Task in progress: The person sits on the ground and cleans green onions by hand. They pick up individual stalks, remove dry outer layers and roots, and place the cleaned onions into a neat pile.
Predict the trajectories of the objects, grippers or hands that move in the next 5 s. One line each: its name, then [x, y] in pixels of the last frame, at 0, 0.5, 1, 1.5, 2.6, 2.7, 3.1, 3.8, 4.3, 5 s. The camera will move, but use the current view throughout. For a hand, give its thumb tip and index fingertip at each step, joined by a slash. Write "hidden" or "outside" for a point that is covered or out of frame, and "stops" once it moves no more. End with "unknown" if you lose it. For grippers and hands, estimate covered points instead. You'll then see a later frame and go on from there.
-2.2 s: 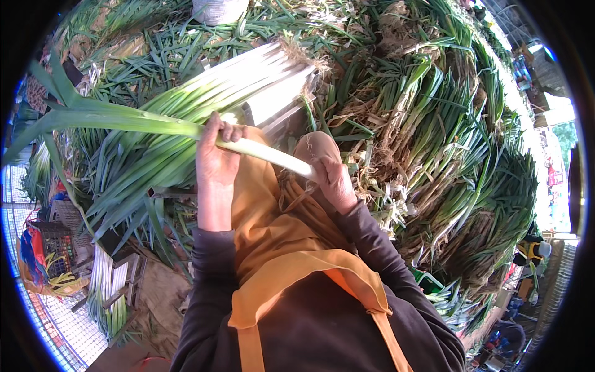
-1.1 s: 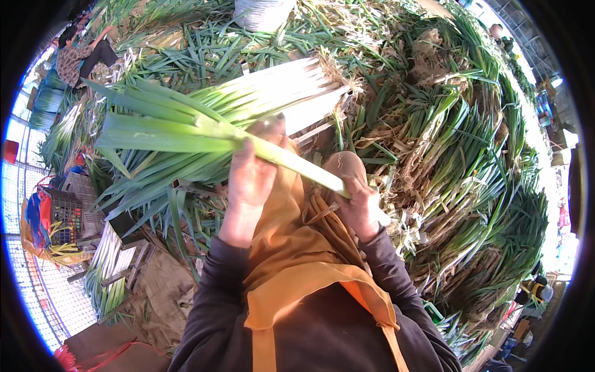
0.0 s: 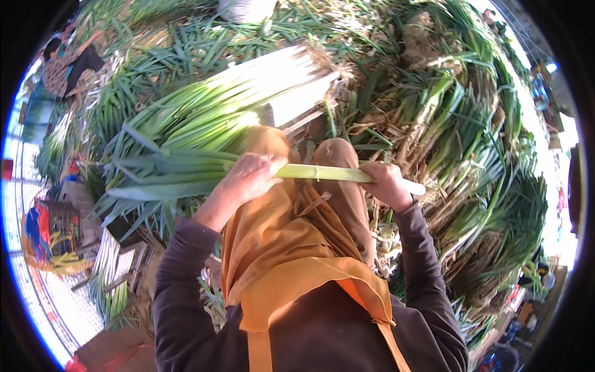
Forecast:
green onion with long white stalk: [260, 170] [279, 171] [296, 166] [261, 164] [289, 154] [290, 157] [268, 145] [250, 133] [233, 97] [237, 114]
left hand: [278, 180]/[288, 159] [293, 173]/[299, 170] [303, 173]/[312, 157] [271, 171]/[281, 156] [300, 161]/[310, 141] [296, 153]/[301, 148] [273, 152]/[276, 143] [249, 148]/[246, 138] [227, 112]/[227, 104] [242, 118]/[242, 114]
right hand: [361, 183]/[360, 169] [365, 184]/[361, 180] [381, 197]/[382, 187] [396, 217]/[396, 213] [375, 179]/[375, 169] [393, 186]/[390, 177] [393, 239]/[395, 234] [412, 187]/[411, 182] [396, 196]/[394, 184] [310, 77]/[306, 77]

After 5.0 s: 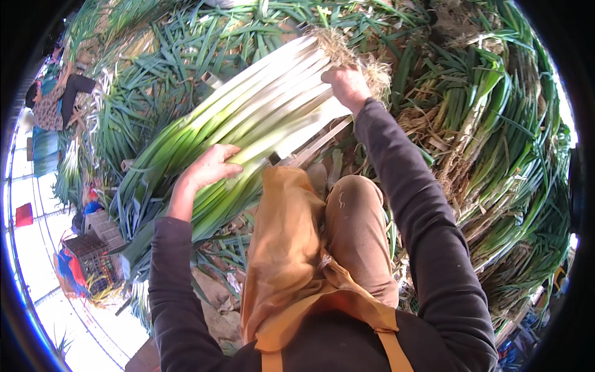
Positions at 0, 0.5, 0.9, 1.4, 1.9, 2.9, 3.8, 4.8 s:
green onion with long white stalk: [237, 159] [231, 149] [242, 138] [231, 147] [225, 149] [229, 158] [251, 145] [237, 153]
left hand: [243, 168]/[244, 155] [227, 157]/[230, 158] [243, 180]/[234, 137] [225, 178]/[209, 145] [214, 168]/[210, 142] [213, 177]/[206, 168] [236, 180]/[224, 151] [229, 189]/[211, 159]
right hand: [328, 84]/[323, 82] [305, 120]/[291, 101] [302, 100]/[290, 91] [312, 96]/[299, 85] [313, 100]/[305, 84] [310, 106]/[307, 94] [308, 98]/[308, 93] [309, 86]/[307, 80]

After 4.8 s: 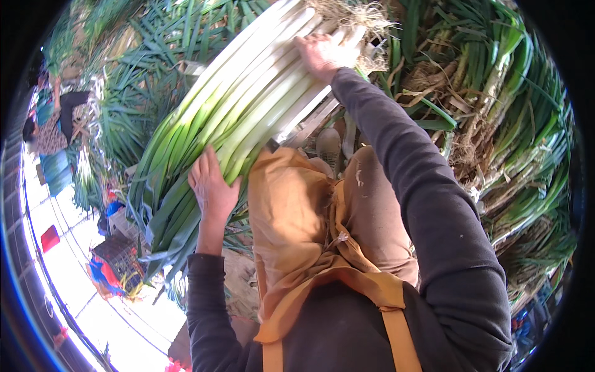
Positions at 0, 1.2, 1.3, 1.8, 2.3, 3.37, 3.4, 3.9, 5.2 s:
green onion with long white stalk: [237, 137] [245, 121] stops
thick green onion with fanned leaves: hidden hidden hidden hidden hidden [506, 99] [506, 99] [506, 99] [501, 155]
slender green onion with dry skin: hidden hidden hidden hidden hidden [492, 69] [491, 67] [471, 84] [432, 61]
left hand: [234, 176]/[209, 150] [231, 121]/[218, 100] [231, 122]/[219, 102] [227, 125]/[217, 105] [228, 125]/[218, 105] [216, 120]/[209, 106] [215, 120]/[209, 106] [219, 114]/[210, 102] [218, 114]/[209, 102]
right hand: [304, 49]/[301, 43] [307, 46]/[300, 42] [313, 31]/[310, 26] [313, 24]/[311, 20] outside [458, 123]/[464, 121] [456, 128]/[461, 127] [422, 171]/[423, 173] [448, 190]/[443, 190]

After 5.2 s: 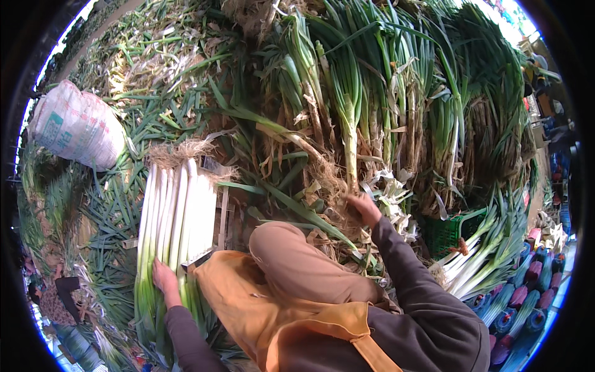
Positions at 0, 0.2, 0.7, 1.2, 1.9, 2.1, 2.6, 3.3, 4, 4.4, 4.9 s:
thick green onion with fanned leaves: [350, 132] [361, 122] [348, 194] [310, 160] [237, 292] [183, 310] [187, 310] [176, 318] [155, 310] [174, 295] outside
left hand: [164, 264]/[155, 259] [170, 244]/[163, 236] [332, 179]/[341, 178] [356, 271]/[354, 268] [225, 343]/[208, 309] [159, 366]/[145, 341] [165, 348]/[147, 333] [153, 349]/[142, 340] [141, 341]/[127, 333] outside/[136, 370] unknown
right hand: [345, 199]/[344, 203] [358, 182]/[360, 188] [363, 300]/[362, 291] [366, 289]/[363, 270] [310, 226]/[311, 228] [356, 221]/[356, 205] [235, 335]/[224, 335] [258, 347]/[239, 351] [341, 281]/[338, 286] [370, 219]/[368, 221] [380, 202]/[380, 199]

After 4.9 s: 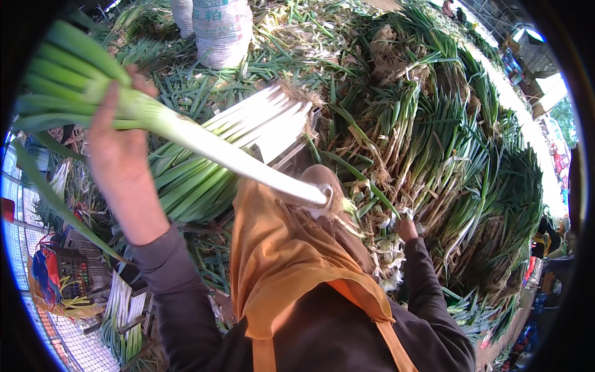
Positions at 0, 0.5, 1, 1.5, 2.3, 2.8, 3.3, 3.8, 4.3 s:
thick green onion with fanned leaves: [144, 110] [217, 196] [256, 265] [206, 256] [250, 167] [264, 169] [212, 132] [310, 154] [397, 111]
left hand: [112, 100]/[111, 71] [198, 196]/[187, 164] [269, 273]/[250, 252] [166, 238]/[165, 234] [224, 154]/[246, 138] [232, 159]/[261, 138] [185, 110]/[203, 105] [305, 133]/[306, 130] [394, 160]/[389, 143]
right hand: [395, 230]/[395, 229] [368, 185]/[368, 177] [381, 197]/[383, 193] [425, 200]/[430, 204] [299, 203]/[294, 198] [327, 184]/[320, 191] [415, 217]/[411, 211] [310, 174]/[315, 165] [385, 195]/[388, 181]

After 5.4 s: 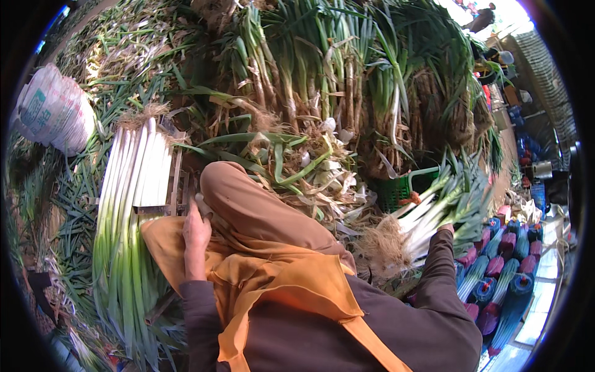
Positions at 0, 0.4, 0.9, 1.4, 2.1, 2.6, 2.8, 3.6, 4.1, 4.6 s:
slender green onion with dry skin: [221, 98] [221, 98] [236, 103] [235, 129] [180, 141] [89, 134] [163, 105] [139, 202] [180, 267] [135, 320]
left hand: [204, 214]/[193, 197] [198, 215]/[196, 205] [191, 172]/[189, 165] [221, 104]/[232, 100] [154, 123]/[159, 115] [38, 119]/[58, 100] [164, 82]/[164, 78] [131, 217]/[140, 202] [172, 283]/[183, 277] [121, 332]/[136, 338]
right hand: [443, 226]/[445, 226] [303, 120]/[305, 120] [287, 147]/[283, 139] [299, 193]/[292, 186] [316, 197]/[318, 198] [295, 178]/[282, 163] [243, 214]/[224, 189] [238, 234]/[220, 205] [303, 118]/[307, 115] [343, 137]/[341, 127]

